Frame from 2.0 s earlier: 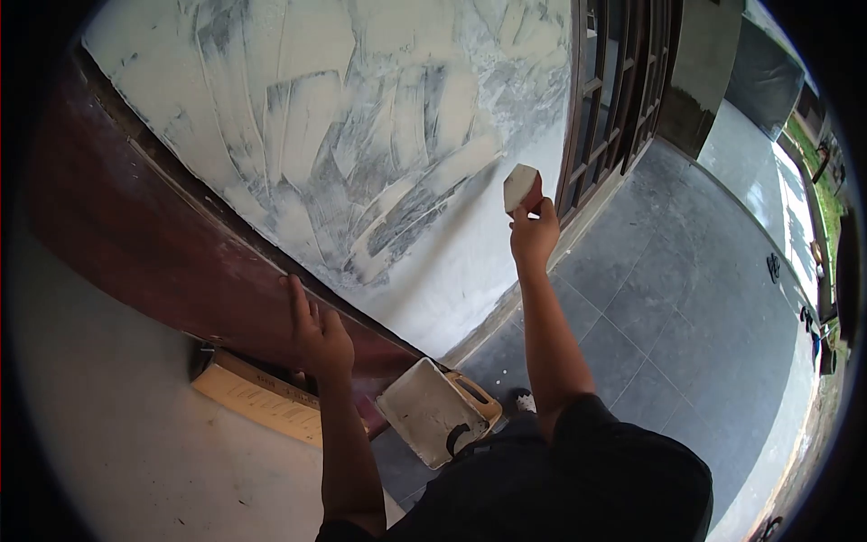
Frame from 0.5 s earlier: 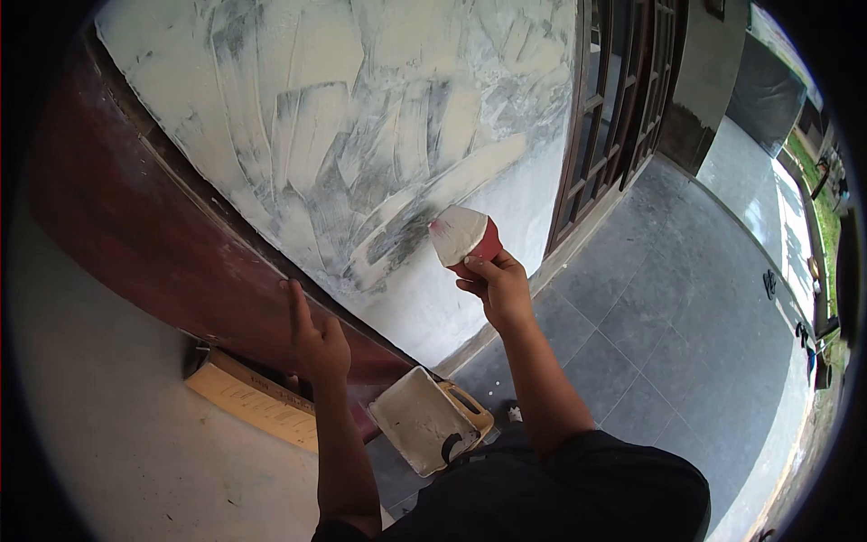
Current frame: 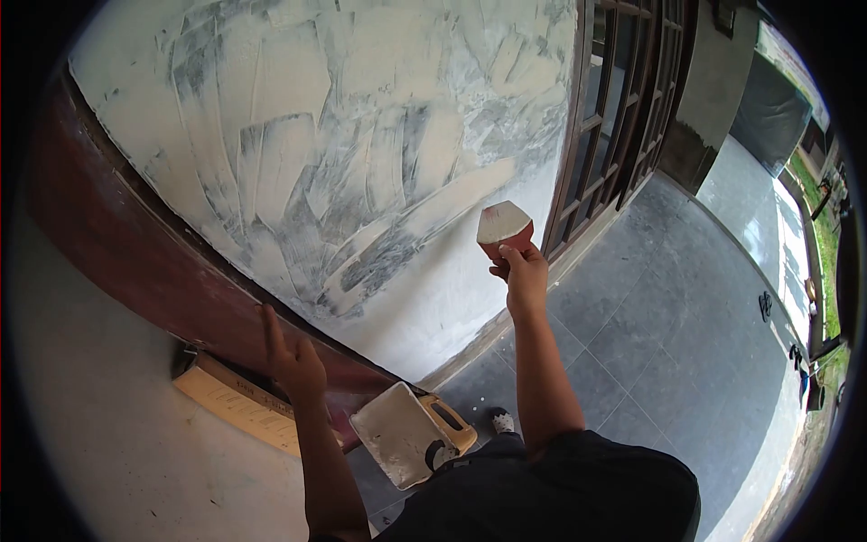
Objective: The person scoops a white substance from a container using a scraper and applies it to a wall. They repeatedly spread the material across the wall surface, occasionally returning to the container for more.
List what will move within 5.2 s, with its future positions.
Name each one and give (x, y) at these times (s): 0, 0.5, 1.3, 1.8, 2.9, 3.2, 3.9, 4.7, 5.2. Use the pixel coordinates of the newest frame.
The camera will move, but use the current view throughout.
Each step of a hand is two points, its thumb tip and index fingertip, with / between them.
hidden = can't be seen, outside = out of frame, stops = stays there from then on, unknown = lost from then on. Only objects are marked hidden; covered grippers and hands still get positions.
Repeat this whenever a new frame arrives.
red plastic scraper: (505, 232) (482, 179) (458, 201) (461, 268) (362, 13) (279, 37) (193, 6) (218, 132) (345, 209)
left hand: (296, 342)/(266, 306) (302, 326)/(266, 302) (303, 335)/(267, 303) (299, 333)/(264, 306) (94, 162)/(68, 111) (137, 144)/(91, 100) (122, 155)/(76, 116) (117, 156)/(78, 116) (182, 303)/(141, 256)
right hand: (505, 245)/(503, 242) (471, 206)/(479, 192) (446, 222)/(467, 203) (475, 281)/(467, 277) (398, 20)/(378, 22) (321, 32)/(311, 39) (236, 37)/outside (255, 158)/(217, 131) (378, 219)/(363, 211)

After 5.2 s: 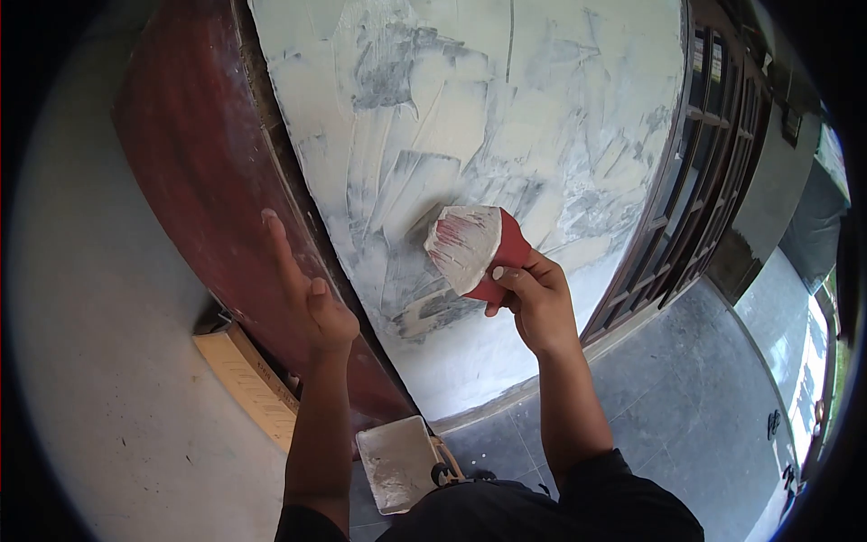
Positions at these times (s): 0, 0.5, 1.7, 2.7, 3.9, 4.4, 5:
red plastic scraper: (475, 252) (556, 325) (561, 298) (497, 283) (442, 313) (417, 319) (432, 325)
left hand: (311, 277)/(274, 218) (369, 357)/(364, 330) (366, 351)/(369, 328) (368, 353)/(371, 328) (359, 354)/(368, 325) stops
right hand: (501, 269)/(488, 259) (559, 333)/(553, 330) (558, 314)/(562, 305) (488, 306)/(493, 298) (454, 329)/(446, 325) (410, 349)/(422, 328) (428, 353)/(443, 332)

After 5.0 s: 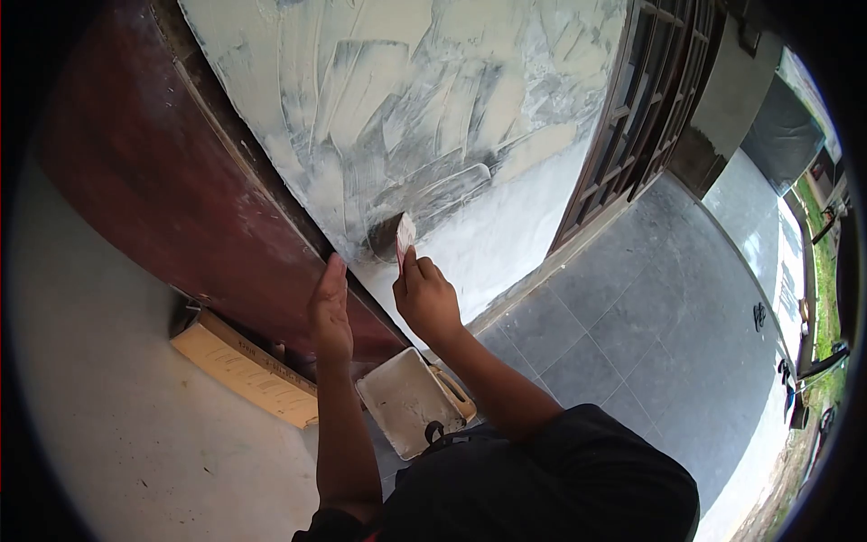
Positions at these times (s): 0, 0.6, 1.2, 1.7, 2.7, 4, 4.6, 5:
red plastic scraper: (406, 240) (397, 253) (453, 241) (424, 246) (389, 273) (509, 182) (518, 173) (441, 253)
right hand: (409, 271)/(420, 245) (413, 280)/(417, 256) (454, 263)/(459, 246) (433, 267)/(437, 243) (405, 295)/(409, 271) (497, 208)/(506, 196) (496, 202)/(508, 189) (447, 275)/(451, 255)

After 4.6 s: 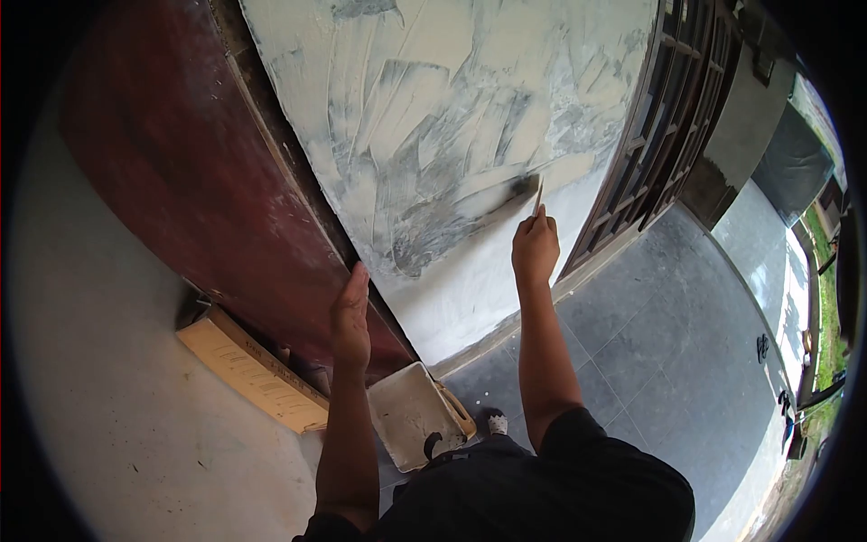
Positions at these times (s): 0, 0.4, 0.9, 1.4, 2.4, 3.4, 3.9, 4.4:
red plastic scraper: (538, 198) (460, 270) (404, 309) (475, 317) (612, 181) (619, 163) (617, 178) (619, 168)
left hand: (350, 298)/(361, 267) (349, 299)/(359, 268) (350, 299)/(361, 267) (364, 321)/(372, 300) (522, 256)/(511, 249) (512, 252)/(503, 249) (507, 255)/(500, 253) (509, 246)/(502, 246)
right hand: (516, 225)/(528, 213) (465, 291)/(470, 273) (414, 331)/(418, 316) (493, 323)/(481, 323) (613, 187)/(609, 194) (609, 167)/(606, 174) (614, 185)/(614, 194) (619, 174)/(617, 185)

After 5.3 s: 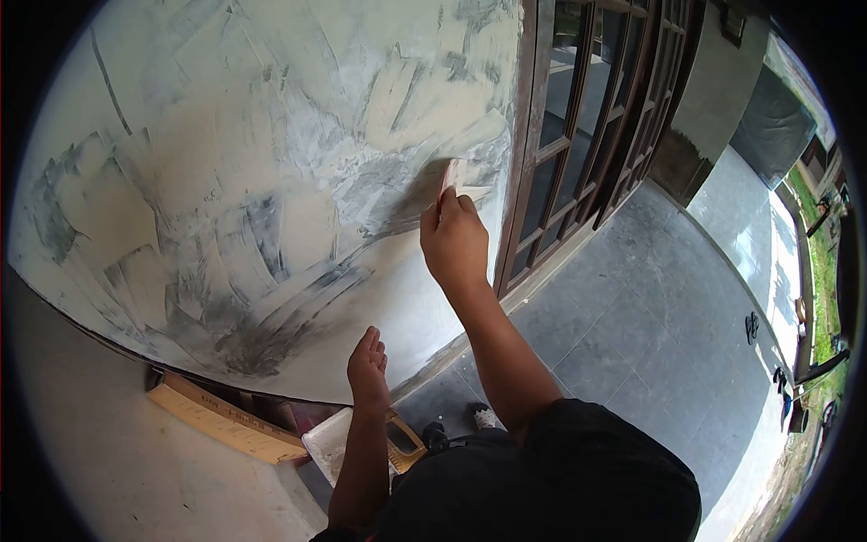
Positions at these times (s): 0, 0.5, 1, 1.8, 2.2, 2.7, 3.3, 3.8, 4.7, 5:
red plastic scraper: (448, 183) (415, 177) (504, 192) (383, 284) (481, 218) (405, 294) (464, 175) (382, 288) (423, 350) (395, 405)
right hand: (439, 209)/(451, 199) (401, 210)/(419, 194) (485, 212)/(493, 203) (389, 307)/(395, 282) (465, 240)/(474, 224) (417, 302)/(409, 304) (457, 215)/(462, 190) (399, 319)/(393, 290) (443, 349)/(433, 352) (416, 404)/(405, 406)

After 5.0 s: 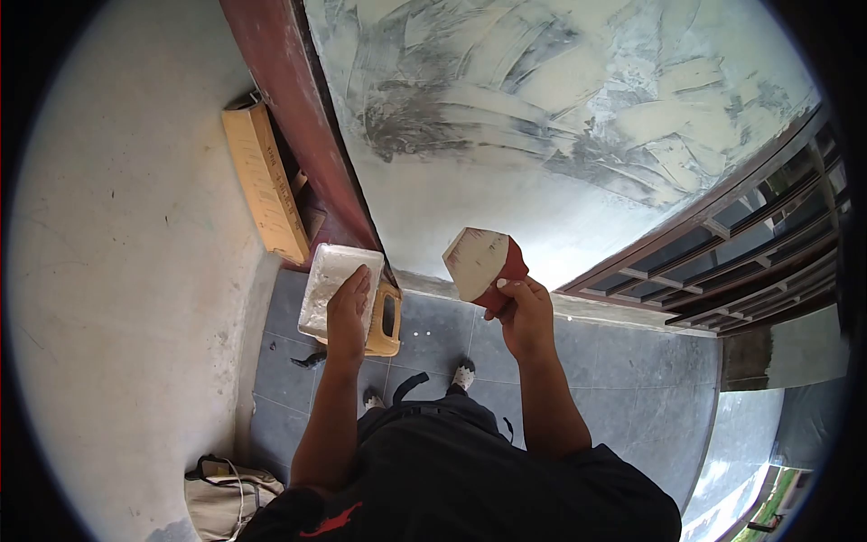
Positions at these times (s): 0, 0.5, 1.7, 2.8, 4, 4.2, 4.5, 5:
red plastic scraper: (485, 267) (361, 317) (354, 298) (338, 320) (335, 325) (340, 323) (345, 321) (346, 315)
left hand: (350, 282)/(363, 266) (229, 339)/(244, 327) (291, 310)/(296, 310) (321, 338)/(333, 344) (320, 346)/(330, 351) stops
right hand: (503, 282)/(491, 276) (374, 329)/(367, 323) (359, 298)/(364, 297) (343, 316)/(344, 316) (339, 319)/(340, 317) (346, 318)/(347, 317) (351, 317)/(351, 316) (353, 310)/(350, 307)

